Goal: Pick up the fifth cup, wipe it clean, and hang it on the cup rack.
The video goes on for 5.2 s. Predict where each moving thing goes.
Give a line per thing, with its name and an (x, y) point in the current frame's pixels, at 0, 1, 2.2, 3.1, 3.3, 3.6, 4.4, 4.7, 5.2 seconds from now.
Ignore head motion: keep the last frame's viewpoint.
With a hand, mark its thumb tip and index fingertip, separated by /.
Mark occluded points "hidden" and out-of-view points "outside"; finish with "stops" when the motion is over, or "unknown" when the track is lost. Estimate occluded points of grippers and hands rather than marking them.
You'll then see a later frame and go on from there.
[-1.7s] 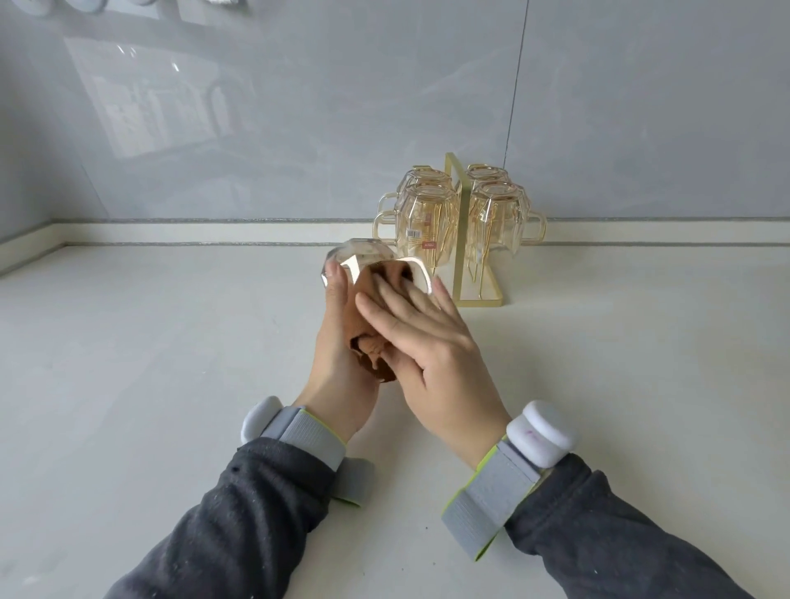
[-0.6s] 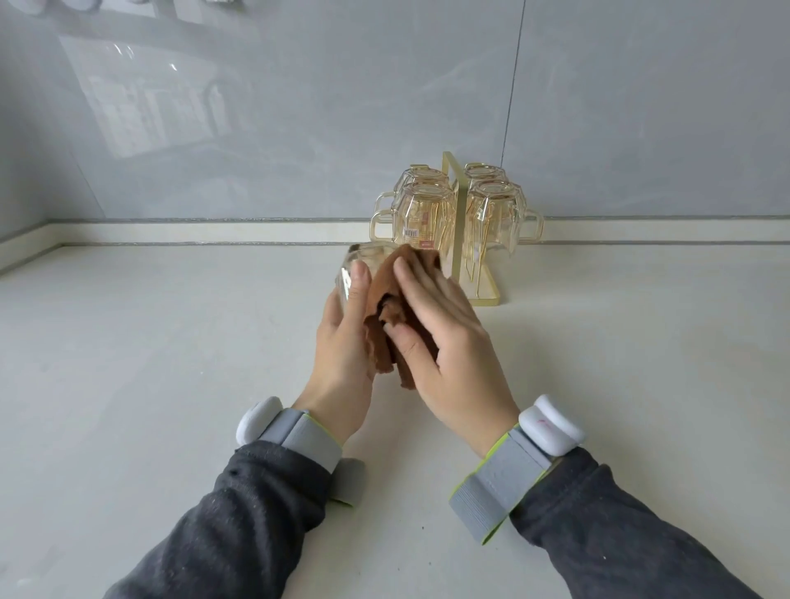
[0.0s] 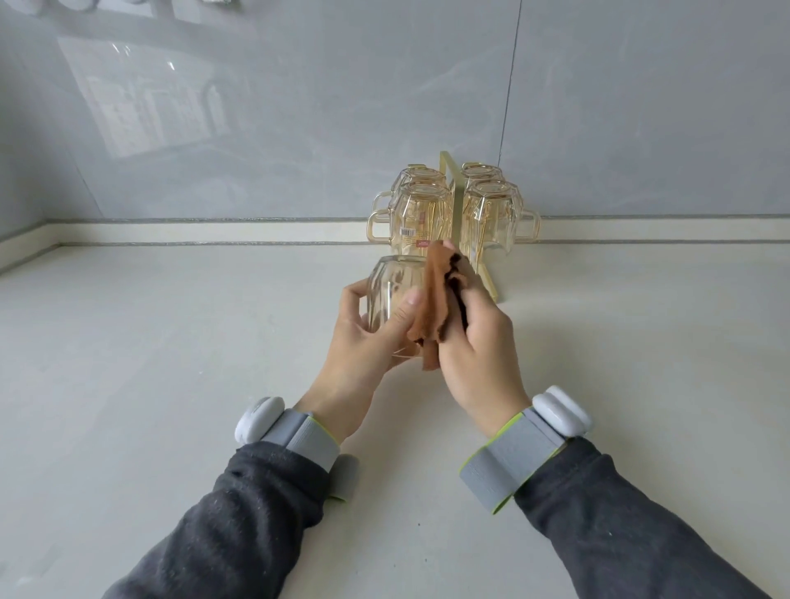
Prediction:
amber glass cup: (399, 299) (408, 316) (390, 305) (394, 320) (391, 305) (394, 292) (412, 197) (436, 140) (425, 106)
brown cloth: (434, 300) (443, 300) (421, 300) (402, 287) (417, 285) (476, 294) (507, 217) (513, 179) (460, 147)
left hand: (426, 288)/(396, 294) (443, 361)/(404, 282) (437, 342)/(385, 278) (434, 338)/(399, 295) (436, 339)/(388, 278) (435, 329)/(373, 269) (446, 239)/(389, 149) (439, 189)/(425, 74) (421, 151)/(409, 25)
right hand: (439, 289)/(441, 243) (449, 279)/(427, 284) (426, 290)/(419, 260) (417, 311)/(390, 274) (436, 301)/(416, 262) (478, 295)/(468, 258) (481, 105)/(495, 208) (435, 20)/(457, 158) (415, 45)/(426, 104)

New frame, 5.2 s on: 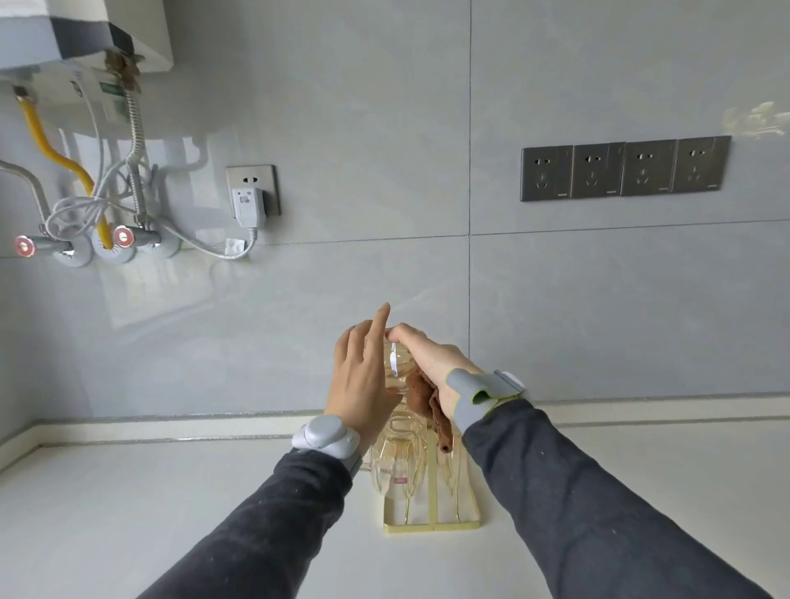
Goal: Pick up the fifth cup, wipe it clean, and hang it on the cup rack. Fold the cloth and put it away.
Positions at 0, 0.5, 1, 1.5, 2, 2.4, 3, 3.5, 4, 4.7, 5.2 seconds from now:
amber glass cup: (395, 362) (393, 331) (390, 358) (390, 375) (393, 386) stops
brown cloth: (426, 403) hidden hidden hidden hidden (400, 359) (351, 493) outside outside outside outside
left hand: (394, 387)/(379, 305) (354, 326)/(364, 294) (359, 346)/(367, 352) (362, 373)/(369, 373) (367, 391)/(372, 384) (361, 360)/(375, 349) (341, 419)/(337, 433) outside outside outside outside
right hand: (383, 332)/(396, 358) (383, 347)/(396, 317) (395, 374)/(382, 337) (395, 385)/(386, 355) (380, 363)/(392, 353) (390, 330)/(387, 327) (370, 448)/(368, 434) (393, 594)/(409, 564) outside outside outside

